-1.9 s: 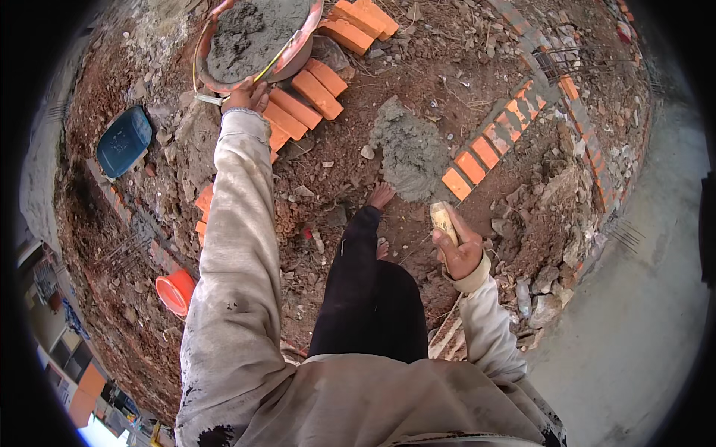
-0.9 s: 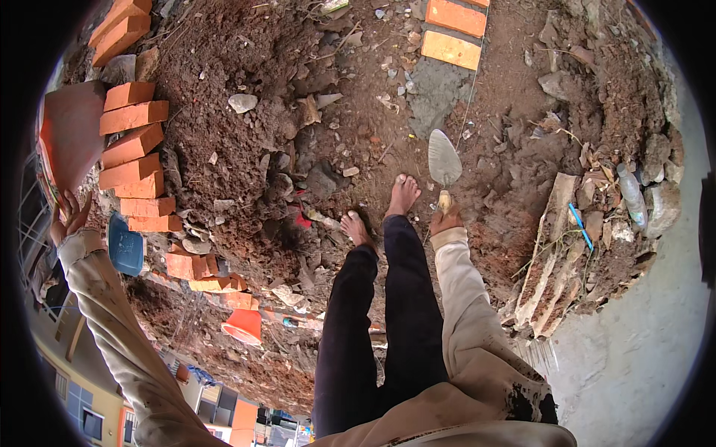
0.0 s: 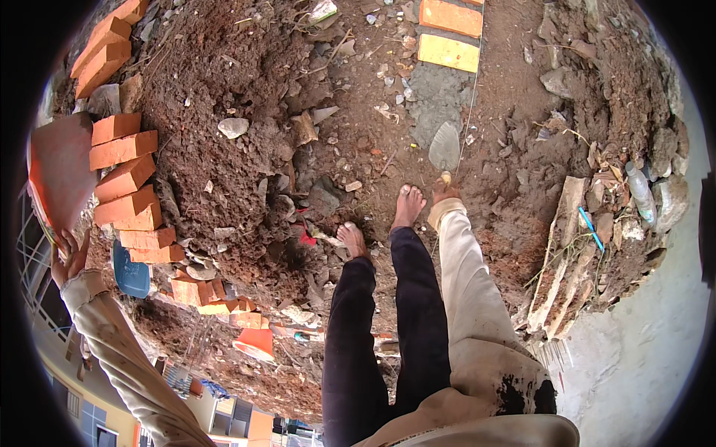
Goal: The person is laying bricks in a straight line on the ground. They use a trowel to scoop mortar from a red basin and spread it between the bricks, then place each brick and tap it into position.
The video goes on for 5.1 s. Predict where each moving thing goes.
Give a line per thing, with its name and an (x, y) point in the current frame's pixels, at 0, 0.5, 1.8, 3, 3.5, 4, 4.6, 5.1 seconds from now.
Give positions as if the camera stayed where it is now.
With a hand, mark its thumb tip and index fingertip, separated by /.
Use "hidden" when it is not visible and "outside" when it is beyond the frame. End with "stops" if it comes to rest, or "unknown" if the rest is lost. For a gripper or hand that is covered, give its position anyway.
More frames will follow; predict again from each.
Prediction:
steel trowel with wooden handle: (445, 154) (201, 93) hidden (452, 120) (452, 129) (448, 118) (446, 143) (425, 154)
left hand: (57, 242)/(58, 236) (63, 225)/(69, 215) (73, 229)/(85, 215) (62, 254)/(64, 244) (61, 252)/(64, 246) stops
right hand: (437, 176)/(445, 180) (288, 190)/(285, 130) unknown

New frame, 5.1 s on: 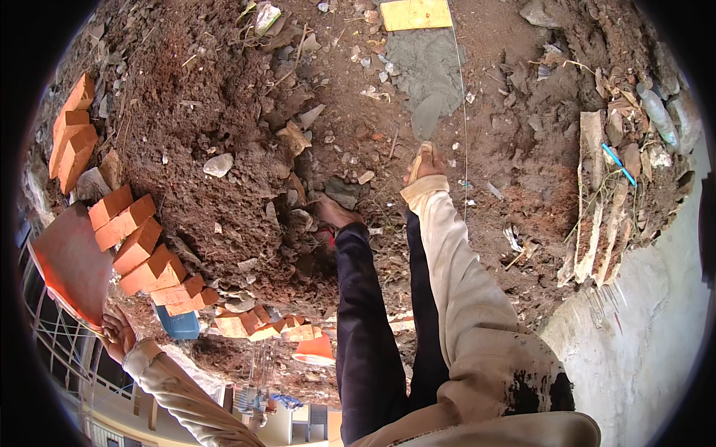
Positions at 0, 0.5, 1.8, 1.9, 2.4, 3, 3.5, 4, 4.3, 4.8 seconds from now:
steel trowel with wooden handle: (425, 126) (405, 115) (435, 168) (422, 184) (450, 202) (491, 126) (514, 95) (520, 58) (514, 50) (513, 68)
orange clay brick: (192, 303) (192, 303) (196, 307) (198, 293) (209, 387) (439, 208) (419, 94) (427, 56) (431, 53) (426, 57)
left hand: (98, 332)/(102, 330) (99, 335)/(102, 331) (181, 306)/(194, 316) (185, 293)/(202, 298) (199, 397)/(199, 357) (438, 199)/(426, 182) (412, 120)/(392, 81) (413, 73)/(423, 37) (417, 69)/(428, 41) (317, 28)/(314, 29)
right hand: (425, 149)/(424, 146) (409, 141)/(408, 136) (454, 223)/(460, 205) (439, 247)/(443, 234) (443, 264)/(451, 265) (464, 216)/(460, 181) (491, 154)/(494, 145) (502, 114)/(503, 105) (501, 109)/(498, 87) (505, 120)/(506, 95)

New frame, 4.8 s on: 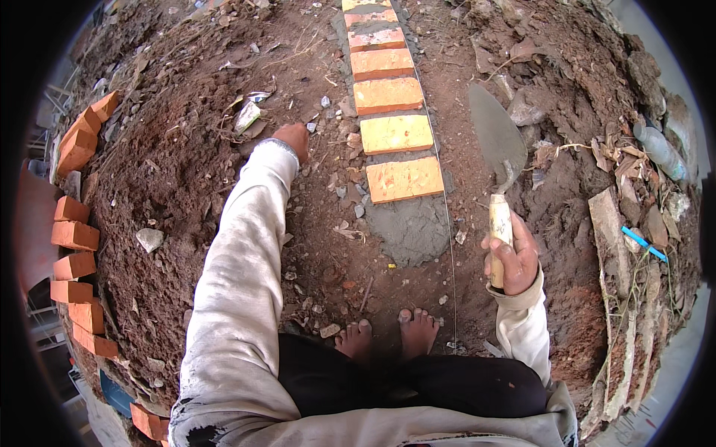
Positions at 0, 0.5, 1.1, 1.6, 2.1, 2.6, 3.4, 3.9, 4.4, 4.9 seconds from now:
steel trowel with wooden handle: (500, 165) (496, 177) (434, 187) (427, 180) (426, 184) (433, 191) (482, 123) (488, 130) (484, 133) (545, 182)
orange clay brick: (95, 342) (95, 342) (95, 342) (95, 342) (95, 342) (95, 342) (96, 352) (97, 357) hidden (397, 232)
left hand: (301, 144)/(299, 145) (330, 174)/(319, 155) (375, 201)/(397, 176) (377, 199)/(398, 174) (378, 199)/(398, 173) (382, 201)/(401, 176) (52, 319)/(54, 318) (90, 349)/(92, 349) unknown
right hand: (498, 239)/(497, 209) (489, 247)/(505, 211) (450, 257)/(461, 219) (449, 248)/(455, 211) (449, 249)/(456, 212) (454, 254)/(461, 217) (466, 197)/(471, 168) (473, 209)/(474, 174) (471, 233)/(469, 197) (510, 265)/(514, 228)

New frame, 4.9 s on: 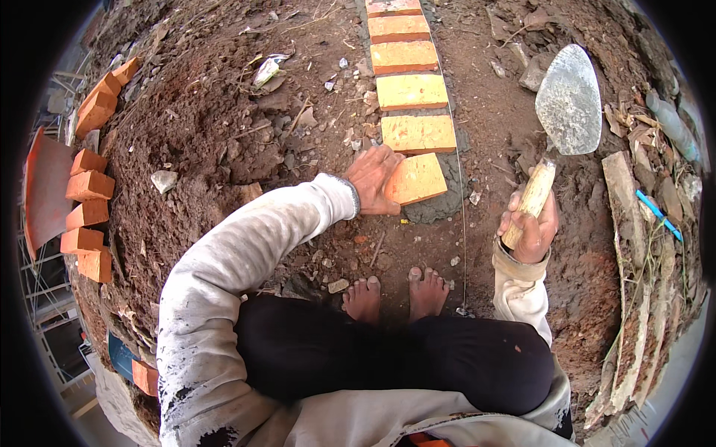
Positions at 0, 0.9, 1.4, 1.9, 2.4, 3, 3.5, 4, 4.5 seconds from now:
steel trowel with wooden handle: (560, 131) (510, 159) (496, 163) hidden hidden (45, 176) hidden (285, 149) (437, 198)
orange clay brick: (414, 180) (431, 181) (381, 186) (227, 167) (225, 424) outside outside outside outside
left hand: (393, 203)/(401, 150) (412, 201)/(432, 163) (367, 204)/(369, 162) (191, 222)/(191, 162) outside/(175, 420) outside outside outside outside/(233, 437)
right hand: (526, 214)/(530, 177) (500, 241)/(509, 206) (499, 221)/(500, 205) outside unknown

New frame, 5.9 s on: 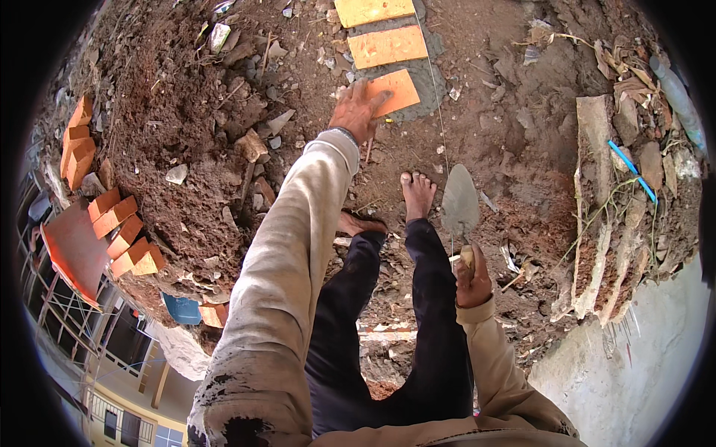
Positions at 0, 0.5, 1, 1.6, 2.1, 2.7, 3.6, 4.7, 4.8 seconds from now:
steel trowel with wooden handle: (460, 215) (446, 207) (423, 139) (427, 123) (427, 121) (424, 122) (374, 160) (68, 266) (73, 270)
orange clay brick: (387, 94) (402, 92) (408, 91) (408, 90) (407, 92) (408, 92) (401, 92) stops
left hand: (367, 122)/(388, 93) (382, 113)/(407, 92) (389, 110)/(410, 93) (388, 110)/(411, 92) (390, 110)/(412, 93) (391, 108)/(414, 91) (250, 321)/(245, 312) (101, 290)/(103, 282) (101, 289)/(102, 281)
right hand: (462, 262)/(472, 245) (448, 260)/(463, 241) (428, 184)/(439, 174) (433, 161)/(444, 156) (437, 158)/(447, 154) (436, 158)/(445, 155) (428, 248)/(439, 211) (65, 273)/(62, 259) (71, 277)/(71, 262)

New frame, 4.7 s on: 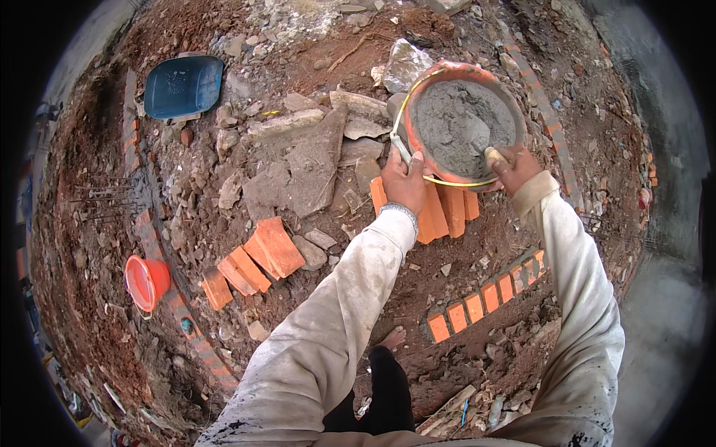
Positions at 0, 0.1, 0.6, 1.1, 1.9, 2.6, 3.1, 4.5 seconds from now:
steel trowel with wooden handle: (481, 140) (471, 142) (503, 137) (514, 299) (509, 299) (516, 296) stops
left hand: (419, 156)/(410, 143) (421, 158)/(412, 144) (411, 158)/(405, 146) (359, 135)/(358, 139) (309, 106)/(317, 113) (309, 107)/(316, 108) (312, 107)/(322, 109) (296, 96)/(292, 97)
right hand: (495, 162)/(495, 151) (479, 154)/(479, 152) (532, 179)/(521, 170) (511, 327)/(515, 319) (501, 322)/(506, 319) (516, 317)/(520, 311) stops

